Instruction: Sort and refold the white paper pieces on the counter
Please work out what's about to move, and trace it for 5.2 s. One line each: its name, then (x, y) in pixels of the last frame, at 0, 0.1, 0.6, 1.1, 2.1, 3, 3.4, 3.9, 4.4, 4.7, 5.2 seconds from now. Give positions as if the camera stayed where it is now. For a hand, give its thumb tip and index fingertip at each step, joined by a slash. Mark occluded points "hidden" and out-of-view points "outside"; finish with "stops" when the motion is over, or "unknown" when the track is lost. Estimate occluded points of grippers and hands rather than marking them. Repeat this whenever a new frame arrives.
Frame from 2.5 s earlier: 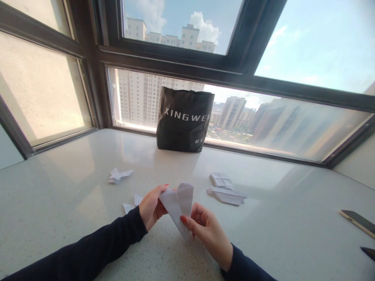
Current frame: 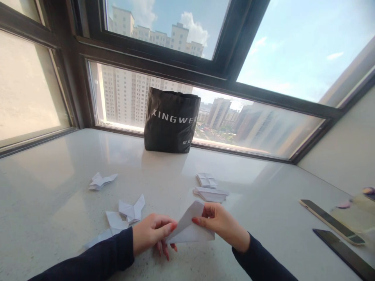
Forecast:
white triangular paper airplane: (192, 225) (205, 221) (220, 211) stops
white origami butterfly: (101, 182) (101, 182) (101, 182) (101, 182) (101, 182) (141, 189) (161, 193) (164, 208) (160, 205) (164, 208) (166, 228)
white origami butterfly: (132, 210) (132, 210) (132, 210) (132, 210) (132, 210) (137, 212) (180, 194) (174, 205) (175, 205) (185, 195) (170, 215)
right hand: (193, 222)/(191, 221) (207, 217)/(204, 218) (221, 209)/(225, 217) (223, 209)/(228, 214) (226, 206)/(234, 199) (144, 224)/(137, 216) (185, 202)/(181, 206) (173, 227)/(169, 228) (179, 209)/(183, 195) (186, 200)/(187, 193) (177, 217)/(171, 211)

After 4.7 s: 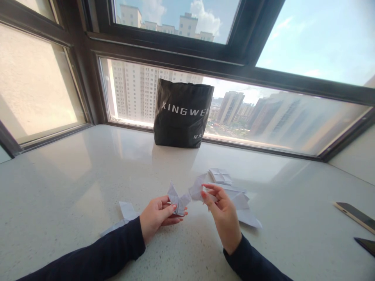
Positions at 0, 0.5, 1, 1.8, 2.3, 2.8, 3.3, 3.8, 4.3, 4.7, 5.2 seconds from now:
white origami butterfly: (178, 202) (180, 223) hidden hidden hidden hidden hidden hidden hidden hidden hidden
white origami butterfly: (199, 190) (183, 210) (184, 208) (188, 200) (188, 205) (198, 194) (189, 201) (188, 202) (184, 211) (182, 211) (185, 204)
white origami butterfly: (125, 216) (125, 216) (125, 216) (125, 228) (173, 200) (178, 194) (181, 210) (180, 199) hidden hidden hidden
left hand: (183, 207)/(183, 205) (179, 226)/(190, 211) (189, 220)/(189, 210) (126, 232)/(137, 214) (175, 189)/(167, 183) (176, 192)/(171, 195) (189, 222)/(189, 206) (188, 212)/(187, 208) (184, 203)/(180, 196) (185, 208)/(183, 203) (188, 219)/(184, 213)
right hand: (201, 196)/(201, 188) (191, 212)/(184, 206) (190, 212)/(189, 200) (191, 204)/(192, 208) (190, 207)/(190, 209) (198, 198)/(201, 206) (191, 205)/(194, 214) (191, 205)/(195, 195) (184, 214)/(185, 219) (183, 215)/(184, 221) (186, 210)/(191, 215)

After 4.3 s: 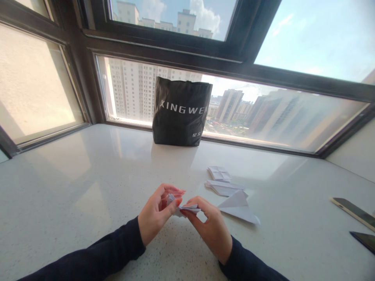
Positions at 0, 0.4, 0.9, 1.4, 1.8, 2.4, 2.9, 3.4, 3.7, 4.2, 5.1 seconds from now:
white origami butterfly: (182, 208) (181, 208) (183, 202) (187, 215) (232, 252) (245, 237) (242, 235) (246, 233) stops
left hand: (182, 200)/(179, 194) (183, 205)/(182, 201) (187, 216)/(183, 210) (192, 229)/(190, 228) (192, 225)/(194, 223) (192, 221)/(194, 225) (191, 221)/(194, 226) (190, 220)/(193, 225) (185, 210)/(186, 212) (183, 223)/(188, 200) (173, 210)/(180, 194)
right hand: (183, 211)/(184, 216) (181, 212)/(183, 218) (185, 207)/(189, 212) (187, 218)/(188, 217) (235, 251)/(232, 251) (250, 237)/(244, 236) (244, 234)/(243, 231) (250, 219)/(247, 215) (209, 208)/(199, 190) (170, 243)/(168, 204) (169, 243)/(168, 206)

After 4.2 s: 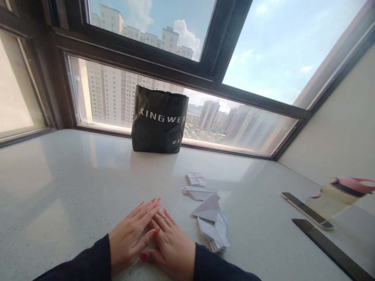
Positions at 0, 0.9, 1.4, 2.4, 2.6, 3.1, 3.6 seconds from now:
left hand: (156, 234)/(163, 209) (148, 221)/(156, 203) (142, 216)/(147, 201) stops

